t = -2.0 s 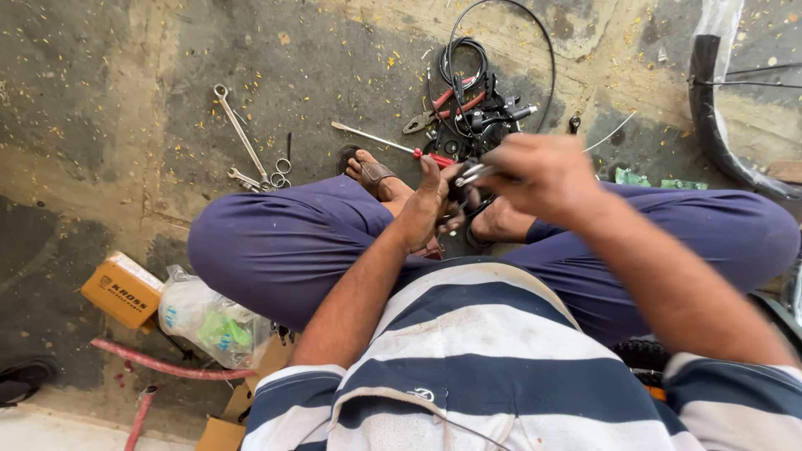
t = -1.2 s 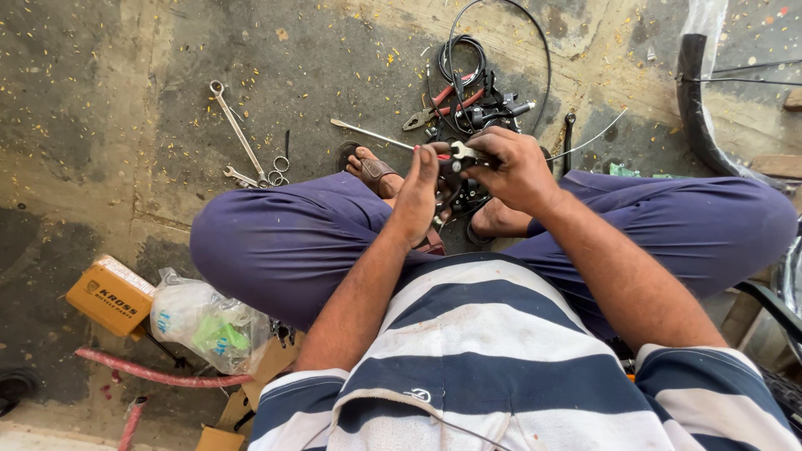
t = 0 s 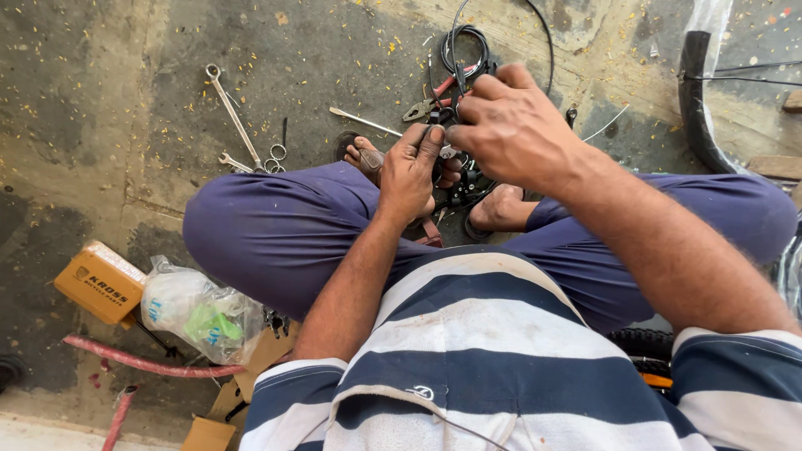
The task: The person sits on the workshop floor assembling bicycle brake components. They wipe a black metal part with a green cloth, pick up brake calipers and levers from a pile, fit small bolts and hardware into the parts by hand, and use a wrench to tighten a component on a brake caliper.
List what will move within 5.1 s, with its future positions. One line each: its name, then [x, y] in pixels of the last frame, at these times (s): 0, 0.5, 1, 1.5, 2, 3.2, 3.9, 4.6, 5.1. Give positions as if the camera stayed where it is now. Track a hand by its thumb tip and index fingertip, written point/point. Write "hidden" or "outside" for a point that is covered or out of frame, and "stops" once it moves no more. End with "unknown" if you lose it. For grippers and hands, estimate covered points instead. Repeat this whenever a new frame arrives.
small open-end wrench: [451, 150] [458, 152] [451, 159] [449, 160] [453, 162] [472, 158] [478, 158] [484, 158] [470, 144]
black brake caliper: [439, 148] [441, 148] [434, 151] [435, 152] [439, 154] [422, 132] [452, 164] [440, 167] [447, 166]
left hand: [439, 131]/[449, 144] [443, 131]/[447, 139] [436, 131]/[435, 136] [433, 133]/[433, 140] [443, 141]/[446, 154] [424, 140]/[436, 122] [443, 154]/[451, 162] [423, 136]/[440, 144] [422, 147]/[443, 130]
right hand: [480, 145]/[469, 141] [469, 157]/[482, 151] [457, 163]/[463, 160] [453, 157]/[457, 156] [455, 157]/[465, 153] [460, 161]/[465, 150] [482, 176]/[488, 166] [467, 148]/[478, 139] [459, 150]/[447, 156]

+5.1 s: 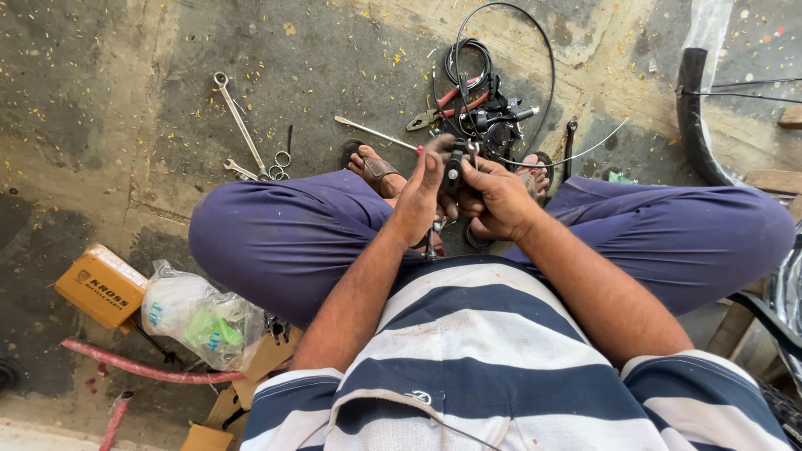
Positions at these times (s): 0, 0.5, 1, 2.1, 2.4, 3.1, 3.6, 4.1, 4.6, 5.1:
small open-end wrench: [474, 154] [483, 150] [465, 179] [475, 164] [486, 166] [478, 169] [478, 168] [465, 168] stops
black brake caliper: [451, 175] [456, 173] [446, 175] [458, 166] [458, 178] [455, 174] [456, 170] [447, 163] [438, 156] [444, 159]
left hand: [428, 157]/[448, 140] [454, 168]/[465, 171] [444, 156]/[456, 149] [447, 160]/[460, 143] [456, 168]/[463, 156] [449, 159]/[469, 158] [445, 158]/[471, 147] [448, 159]/[463, 144] [460, 165]/[473, 152] [449, 156]/[463, 146]
right hand: [463, 160]/[451, 166] [469, 162]/[471, 172] [471, 173]/[461, 151] [483, 172]/[487, 164] [503, 175]/[509, 165] [482, 187]/[477, 168] [497, 172]/[484, 157] [470, 170]/[477, 168] [486, 173]/[483, 161] [465, 167]/[483, 165]

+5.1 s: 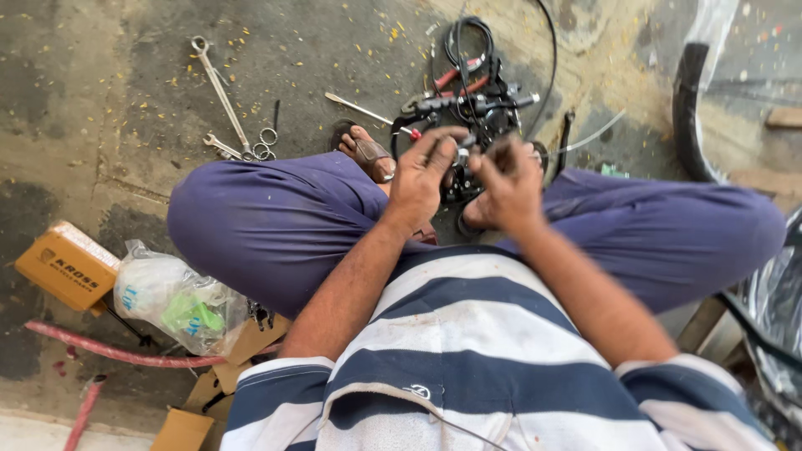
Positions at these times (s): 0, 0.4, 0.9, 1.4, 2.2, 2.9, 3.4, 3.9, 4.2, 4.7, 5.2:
small open-end wrench: [467, 155] [474, 150] [471, 154] [458, 121] [453, 164] [452, 165] [482, 175] [455, 198] [464, 205] [471, 193] [464, 193]
black brake caliper: [445, 148] [455, 152] [444, 129] [452, 141] [431, 152] [435, 150] [403, 139] [394, 136] [390, 132] [397, 135] [399, 128]
left hand: [451, 145]/[465, 135] [458, 146]/[472, 139] [446, 129]/[452, 113] [436, 118]/[428, 84] [403, 121]/[429, 67] [422, 135]/[434, 68] [366, 104]/[394, 57] [365, 104]/[369, 59] [356, 101]/[381, 68] [364, 100]/[377, 66] [360, 99]/[375, 65]
right hand: [466, 157]/[484, 155] [485, 162]/[507, 149] [478, 149]/[502, 143] [457, 132]/[445, 139] [459, 168]/[462, 157] [454, 168]/[448, 174] [457, 184]/[463, 183] [443, 207]/[455, 180] [442, 205]/[457, 189] [457, 191]/[458, 198] [448, 198]/[456, 194]

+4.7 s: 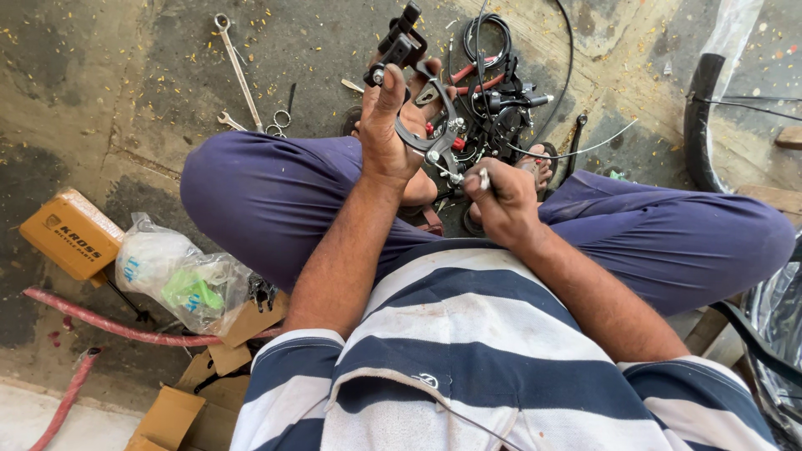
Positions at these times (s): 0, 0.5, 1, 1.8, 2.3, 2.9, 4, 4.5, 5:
small open-end wrench: [484, 179] [477, 180] [483, 161] [612, 94] [517, 122] [534, 97] [554, 121] [545, 121] [545, 120]
black brake caliper: [420, 103] [423, 95] [444, 88] [626, 56] [607, 89] stops
black brake caliper with long bolt: hidden hidden hidden [465, 127] [470, 123] [501, 85] [498, 113] stops
left hand: [386, 75]/[401, 44] [382, 74]/[398, 44] [389, 67]/[415, 42] [465, 128]/[447, 112] [467, 118]/[458, 113] [469, 141]/[447, 61] [480, 182]/[460, 69] [474, 181]/[452, 69] [473, 188]/[453, 71]
right hand: [470, 177]/[471, 184] [460, 184]/[469, 180] [478, 174]/[480, 142] [609, 100]/[619, 94] [518, 137]/[508, 120] [509, 119]/[499, 104] [542, 141]/[546, 116] [539, 137]/[535, 115] [532, 137]/[551, 132]

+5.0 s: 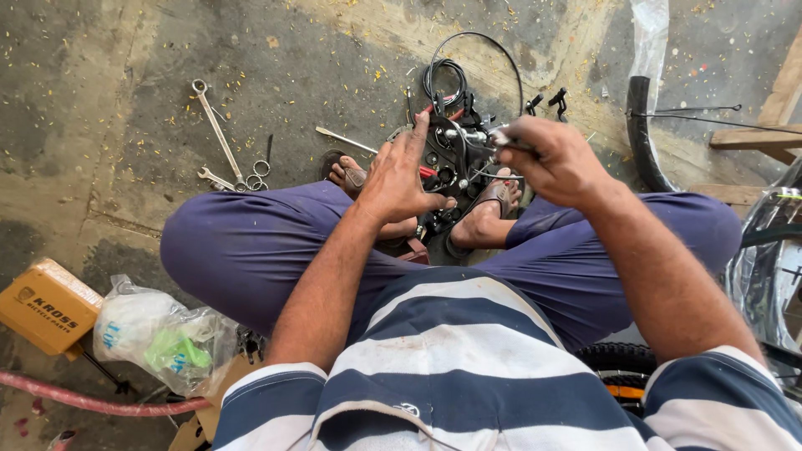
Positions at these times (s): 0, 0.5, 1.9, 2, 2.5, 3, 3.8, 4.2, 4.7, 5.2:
small open-end wrench: [504, 139] [507, 143] [503, 130] [504, 135] [532, 114] [512, 110] [495, 134] [486, 127] [469, 175] [562, 136]
black brake caliper with long bolt: [460, 144] [461, 141] [462, 143] [462, 142] [463, 126] [460, 161] [457, 154] [456, 161] [458, 156] [450, 132]
left hand: [449, 209]/[417, 107] [451, 209]/[416, 108] [454, 209]/[422, 109] [455, 208]/[420, 107] [449, 160]/[418, 110] [455, 219]/[473, 143] [453, 198]/[460, 124] [457, 204]/[469, 134] [453, 201]/[470, 135] [447, 188]/[456, 134]
right hand: [495, 155]/[511, 149] [499, 157]/[511, 151] [494, 149]/[508, 141] [492, 152]/[511, 145] [502, 141]/[502, 131] [485, 131]/[487, 127] [509, 168]/[481, 153] [494, 164]/[493, 150] [474, 175]/[483, 183] [530, 132]/[497, 152]

